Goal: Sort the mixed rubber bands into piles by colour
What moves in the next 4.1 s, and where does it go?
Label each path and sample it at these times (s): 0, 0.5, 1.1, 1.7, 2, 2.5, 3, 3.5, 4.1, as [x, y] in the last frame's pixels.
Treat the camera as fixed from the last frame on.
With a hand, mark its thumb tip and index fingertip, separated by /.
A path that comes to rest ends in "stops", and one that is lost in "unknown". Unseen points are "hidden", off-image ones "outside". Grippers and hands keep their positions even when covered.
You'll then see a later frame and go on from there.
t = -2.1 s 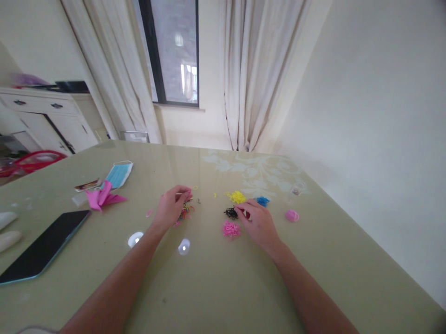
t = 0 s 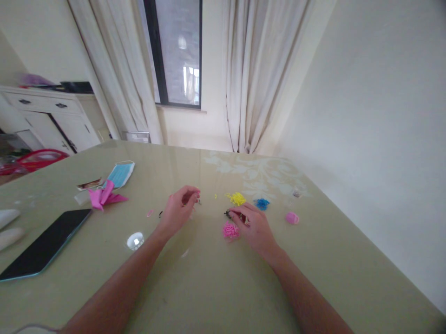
pink rubber band: hidden [225, 217] [229, 219] [237, 223] [233, 215] [233, 223] hidden hidden hidden
left hand: [200, 193]/[200, 194] [223, 217]/[226, 218] [225, 220]/[228, 220] [214, 210]/[215, 213] [190, 197]/[194, 199] [192, 207]/[195, 209] [192, 208]/[193, 212] [216, 210]/[217, 212] [224, 218]/[224, 218]
right hand: [231, 213]/[228, 213] [226, 220]/[225, 219] [233, 217]/[229, 217] [243, 220]/[236, 222] [237, 213]/[233, 216] [234, 221]/[234, 226] [233, 223]/[233, 228] [226, 218]/[225, 217] [228, 219]/[227, 222]

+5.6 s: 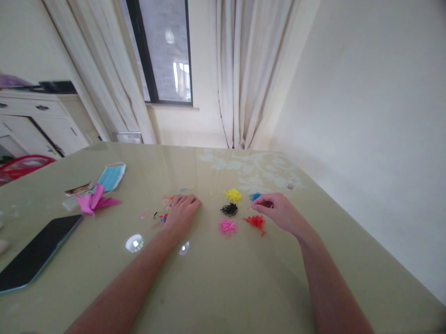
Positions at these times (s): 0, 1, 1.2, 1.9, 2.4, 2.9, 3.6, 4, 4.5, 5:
red rubber band: [252, 207] [261, 215] hidden hidden hidden hidden hidden hidden hidden hidden
black rubber band: hidden [213, 203] [221, 211] [223, 212] [223, 211] [235, 203] [228, 209] hidden hidden hidden
left hand: [192, 208]/[200, 207] [211, 205]/[211, 202] [219, 212]/[219, 210] [221, 214]/[220, 212] [220, 212]/[218, 211] [182, 189]/[185, 188] [186, 200]/[187, 203] [182, 201]/[183, 199] [181, 196]/[183, 194] [179, 195]/[183, 194]
right hand: [252, 206]/[252, 210] [264, 212]/[268, 215] [235, 208]/[238, 211] [225, 213]/[222, 214] [228, 209]/[224, 216] [238, 200]/[235, 202] [231, 209]/[226, 209] stops

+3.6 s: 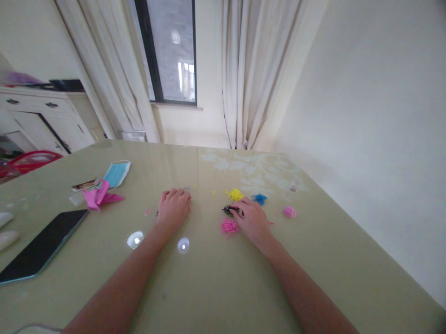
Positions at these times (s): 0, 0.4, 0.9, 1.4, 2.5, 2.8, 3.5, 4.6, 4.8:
left hand: [189, 198]/[189, 202] [185, 200]/[185, 198] [183, 195]/[186, 192] [182, 194]/[185, 193] [223, 214]/[222, 212] [223, 212]/[221, 219] [190, 201]/[192, 204] [201, 197]/[205, 197] [208, 199]/[207, 201]
right hand: [233, 209]/[228, 209] [233, 206]/[230, 209] [233, 206]/[230, 209] [233, 206]/[231, 208] [230, 218]/[223, 216] [230, 215]/[226, 219] [228, 220]/[223, 223] [230, 214]/[229, 221] [227, 214]/[224, 218]

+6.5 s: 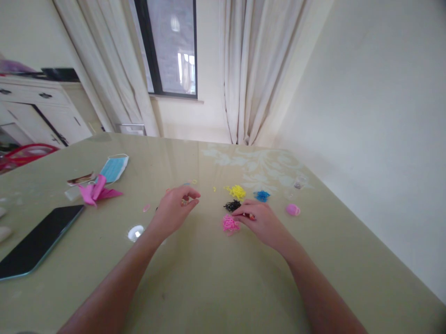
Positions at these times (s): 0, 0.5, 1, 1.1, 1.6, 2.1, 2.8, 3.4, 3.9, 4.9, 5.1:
pink rubber band: hidden hidden hidden hidden [205, 193] [224, 218] [226, 216] [234, 204] [230, 213] hidden hidden
yellow rubber band: hidden hidden hidden hidden hidden hidden hidden hidden hidden [216, 211] [224, 222]
left hand: [197, 198]/[199, 199] [185, 209]/[188, 215] [185, 208]/[189, 213] [183, 208]/[188, 213] [205, 194]/[205, 196] [227, 214]/[227, 214] [224, 212]/[221, 217] [201, 189]/[203, 191] [194, 201]/[195, 205] [218, 210]/[215, 211] [227, 223]/[225, 223]
right hand: [235, 215]/[231, 218] [235, 219]/[229, 220] [235, 218]/[230, 221] [235, 218]/[231, 221] [235, 212]/[232, 217] [225, 224]/[224, 222] [235, 215]/[228, 215] [239, 202]/[235, 205] [232, 213]/[230, 216] [230, 222]/[227, 216] [231, 227]/[225, 220]

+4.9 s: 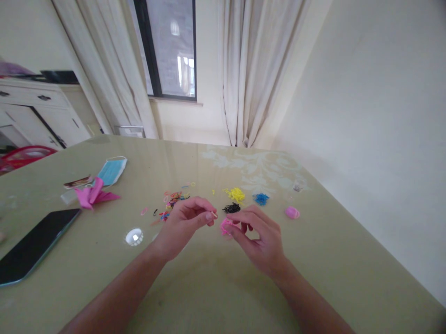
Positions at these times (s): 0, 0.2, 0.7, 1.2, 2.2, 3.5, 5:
yellow rubber band: [215, 214] [223, 225] [243, 199] [240, 192] hidden hidden hidden
yellow rubber band: [213, 192] [213, 192] [213, 192] [215, 194] [218, 196] [240, 191] hidden
left hand: [216, 213]/[213, 214] [226, 227]/[223, 226] [206, 205]/[215, 203] [211, 205]/[216, 194] [210, 207]/[214, 204] [186, 198]/[189, 203] [200, 198]/[203, 194]
right hand: [228, 226]/[225, 219] [229, 231]/[224, 223] [248, 202]/[242, 201] [242, 191]/[240, 193] [222, 196]/[219, 200] [243, 190]/[242, 193] [217, 199]/[218, 207]

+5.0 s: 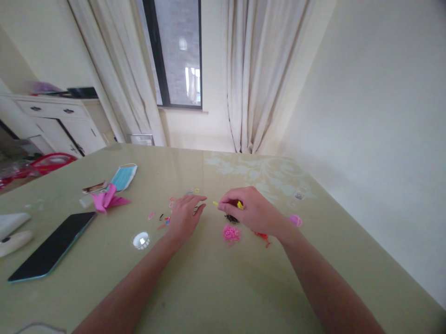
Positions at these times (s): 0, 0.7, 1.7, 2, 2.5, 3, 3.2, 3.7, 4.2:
yellow rubber band: hidden hidden [206, 200] [211, 203] [214, 209] [213, 209] [215, 206] [237, 194] hidden
left hand: [204, 204]/[207, 200] [193, 206]/[196, 208] [205, 196]/[205, 197] [209, 201]/[208, 203] [202, 191]/[208, 200] [197, 209]/[199, 207] [196, 208]/[199, 208] [197, 206]/[199, 208] [209, 202]/[209, 202]
right hand: [218, 206]/[220, 214] [231, 207]/[226, 218] [225, 198]/[227, 203] [212, 209]/[215, 209] [217, 207]/[215, 217] [216, 215]/[216, 227] [217, 215]/[216, 228] [238, 191]/[241, 199] [242, 196]/[245, 202]

